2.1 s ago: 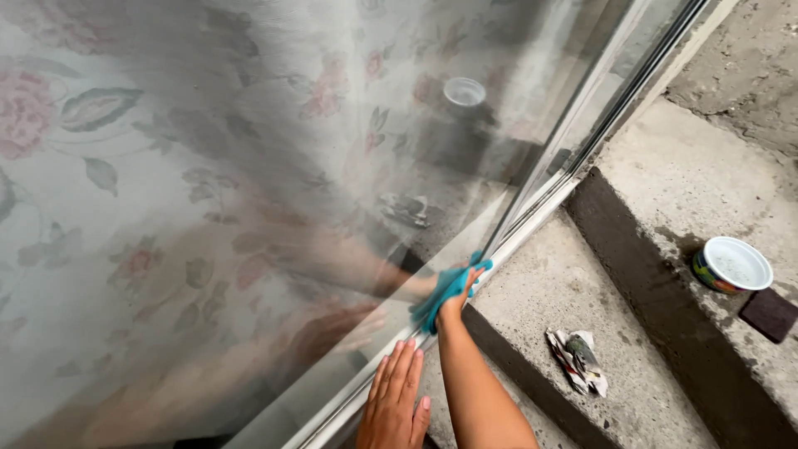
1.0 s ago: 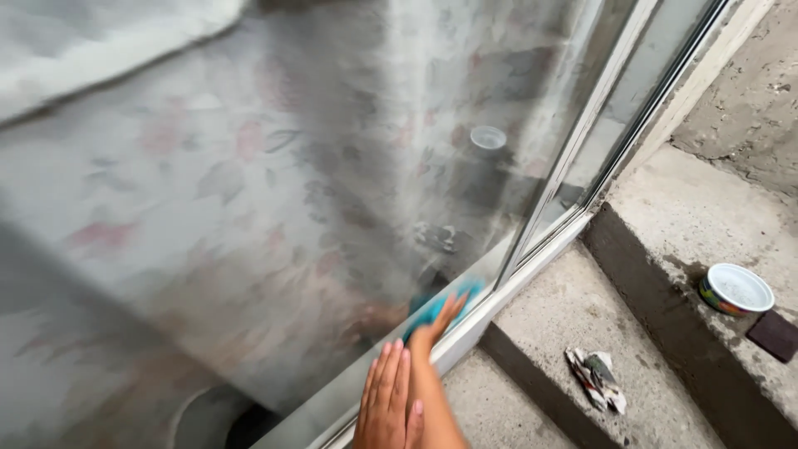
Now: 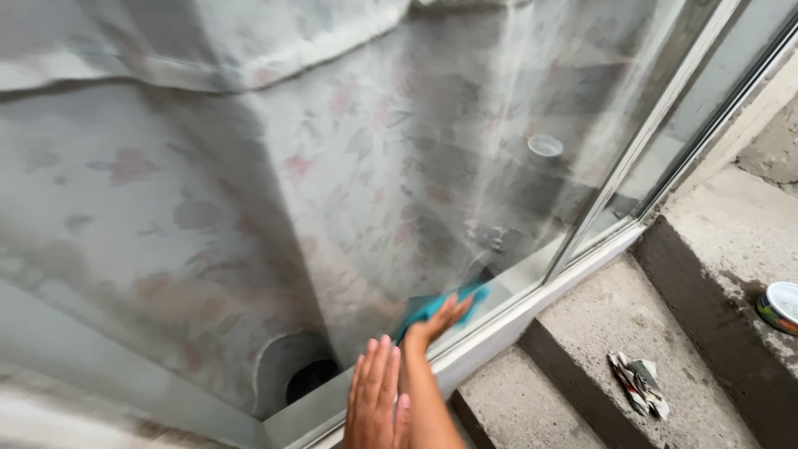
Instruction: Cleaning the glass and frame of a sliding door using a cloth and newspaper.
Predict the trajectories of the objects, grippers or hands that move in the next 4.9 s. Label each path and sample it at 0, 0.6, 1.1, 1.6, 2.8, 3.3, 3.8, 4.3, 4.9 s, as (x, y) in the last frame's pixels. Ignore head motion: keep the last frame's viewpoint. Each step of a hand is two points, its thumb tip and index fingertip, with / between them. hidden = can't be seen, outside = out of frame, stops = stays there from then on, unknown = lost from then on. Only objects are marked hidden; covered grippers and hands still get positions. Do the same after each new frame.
teal cloth: (441, 312) (405, 344) (354, 294) (244, 440) (267, 382) (324, 407) outside (314, 416) (219, 364)
left hand: (404, 395)/(391, 350) (319, 447)/(309, 400) outside/(219, 414) outside/(197, 445) outside outside outside (319, 440)/(325, 419) outside
right hand: (453, 302)/(472, 298) (409, 336)/(437, 325) (338, 282)/(381, 265) (197, 368)/(243, 326) (265, 406)/(222, 423) (322, 428)/(295, 427) outside/(277, 430) (359, 420)/(356, 391) (195, 415)/(166, 382)

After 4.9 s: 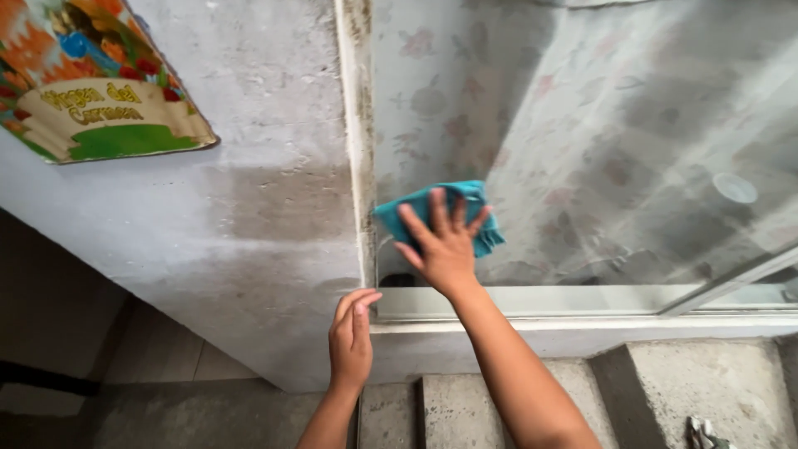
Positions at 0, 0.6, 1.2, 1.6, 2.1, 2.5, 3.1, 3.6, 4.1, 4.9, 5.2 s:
teal cloth: (439, 217) (437, 283) (419, 299) (543, 292) (420, 296) (518, 271) (637, 255) (670, 229) (725, 286) (730, 226) (635, 315)
left hand: (360, 305)/(376, 297) (379, 331)/(396, 333) (395, 313)/(406, 306) (393, 315)/(402, 313) (398, 309)/(403, 305) (410, 297)/(409, 283) (467, 306)/(468, 294) (591, 307)/(590, 282) (641, 336)/(645, 314) (624, 304)/(616, 275) (578, 317)/(573, 289)
right hand: (403, 244)/(411, 209) (431, 291)/(418, 276) (448, 275)/(479, 282) (496, 271)/(523, 281) (549, 269)/(570, 282) (523, 264)/(541, 277) (643, 247)/(679, 242) (636, 223)/(682, 192) (736, 277)/(771, 274) (725, 212)/(780, 203) (642, 310)/(656, 312)

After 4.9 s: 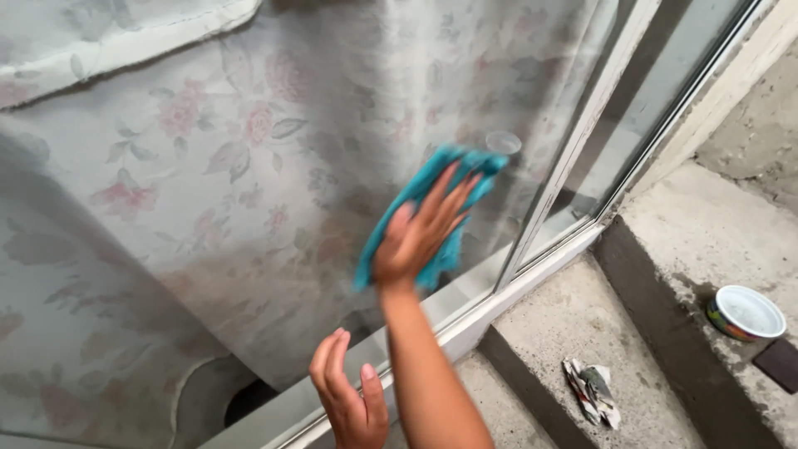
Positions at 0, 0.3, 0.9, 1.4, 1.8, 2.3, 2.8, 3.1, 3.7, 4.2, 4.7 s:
teal cloth: (430, 218) (460, 300) (366, 265) (385, 354) (319, 296) (353, 360) (171, 358) (220, 376) outside outside (717, 382)
left hand: (369, 362)/(346, 332) (345, 390)/(327, 360) (275, 398)/(254, 368) (250, 432)/(230, 408) outside/(125, 447) outside outside outside outside outside/(630, 434) (686, 412)/(672, 393)
right hand: (415, 207)/(461, 173) (459, 294)/(475, 286) (324, 260)/(372, 225) (392, 343)/(401, 336) (276, 301)/(316, 284) (341, 355)/(369, 344) (53, 396)/(132, 337) (184, 400)/(188, 342) outside outside (776, 385)/(774, 369)

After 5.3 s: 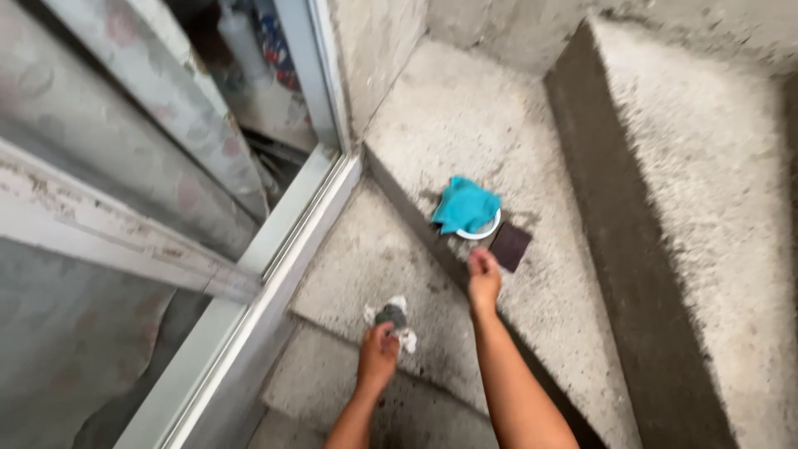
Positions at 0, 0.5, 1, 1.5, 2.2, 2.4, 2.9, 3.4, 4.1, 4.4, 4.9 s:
crumpled gray-white newspaper: (391, 321) (398, 325) (378, 334) outside outside outside outside (271, 370) (326, 362) (310, 382) outside
crumpled red-and-blue newspaper piece: hidden hidden hidden hidden hidden hidden (385, 354) (385, 354) (399, 328) (406, 320) (344, 364)
left hand: (396, 341)/(393, 328) (354, 370)/(353, 357) (341, 364)/(319, 345) (322, 423)/(318, 393) outside/(168, 420) outside outside/(232, 433) (250, 402)/(219, 400) (308, 387)/(298, 379) (295, 401)/(288, 375) (333, 403)/(332, 375)
right hand: (476, 260)/(484, 249) (393, 361)/(390, 346) (397, 334)/(404, 323) (358, 421)/(362, 401) (305, 428)/(310, 425) (286, 430)/(293, 417) (388, 417)/(393, 391) (423, 368)/(427, 347) (392, 373)/(390, 352) (406, 345)/(410, 328) (386, 388)/(380, 362)

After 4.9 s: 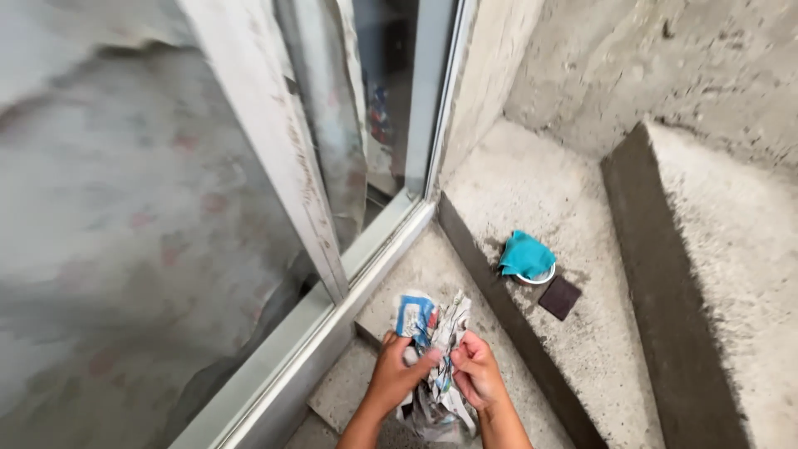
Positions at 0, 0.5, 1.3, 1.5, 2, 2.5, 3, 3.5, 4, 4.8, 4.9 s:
crumpled gray-white newspaper: (434, 405) (409, 417) outside outside outside outside outside (409, 372) (452, 157) outside outside
crumpled red-and-blue newspaper piece: (433, 324) (414, 329) (380, 416) (401, 386) (396, 374) (371, 377) (362, 343) (396, 257) outside hidden hidden
left hand: (427, 348)/(424, 330) (379, 371)/(373, 358) outside/(356, 406) (355, 445)/(324, 381) (364, 436)/(352, 401) (374, 412)/(375, 379) (358, 380)/(340, 323) (399, 267)/(376, 253) (422, 78)/(375, 72) unknown
right hand: (459, 354)/(452, 336) (462, 329)/(463, 319) (394, 411)/(394, 353) (426, 353)/(419, 352) (430, 344)/(478, 310) (359, 394)/(375, 307) (387, 317)/(398, 282) (422, 270)/(431, 214) outside unknown

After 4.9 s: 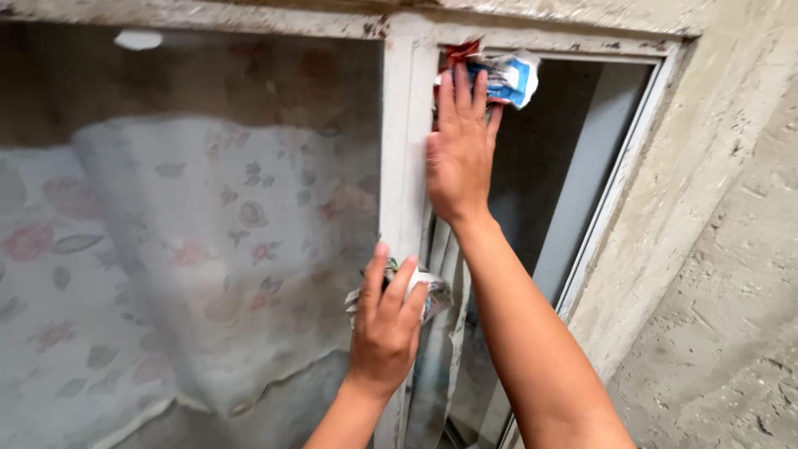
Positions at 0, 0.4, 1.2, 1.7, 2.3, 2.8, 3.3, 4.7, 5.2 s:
crumpled gray-white newspaper: (401, 294) (398, 286) (367, 282) (362, 304) (354, 308) (365, 307) (355, 314) (373, 341) (371, 342)
crumpled red-and-blue newspaper piece: (489, 79) (561, 69) (465, 119) (532, 90) (463, 105) (596, 124) (447, 217) (574, 249) (436, 308)
left hand: (408, 307)/(417, 285) (412, 298)/(412, 264) (408, 292)/(425, 271) (398, 304)/(403, 273) (404, 313)/(406, 278) (407, 316)/(410, 285) (412, 332)/(400, 296) (400, 346)/(406, 342) (397, 357)/(405, 349)
right hand: (425, 130)/(446, 76) (511, 111)/(524, 65) (397, 191)/(421, 127) (485, 144)/(503, 99) (402, 170)/(428, 103) (556, 165)/(583, 126) (393, 268)/(417, 220) (537, 266)/(560, 246) (406, 336)/(411, 302)

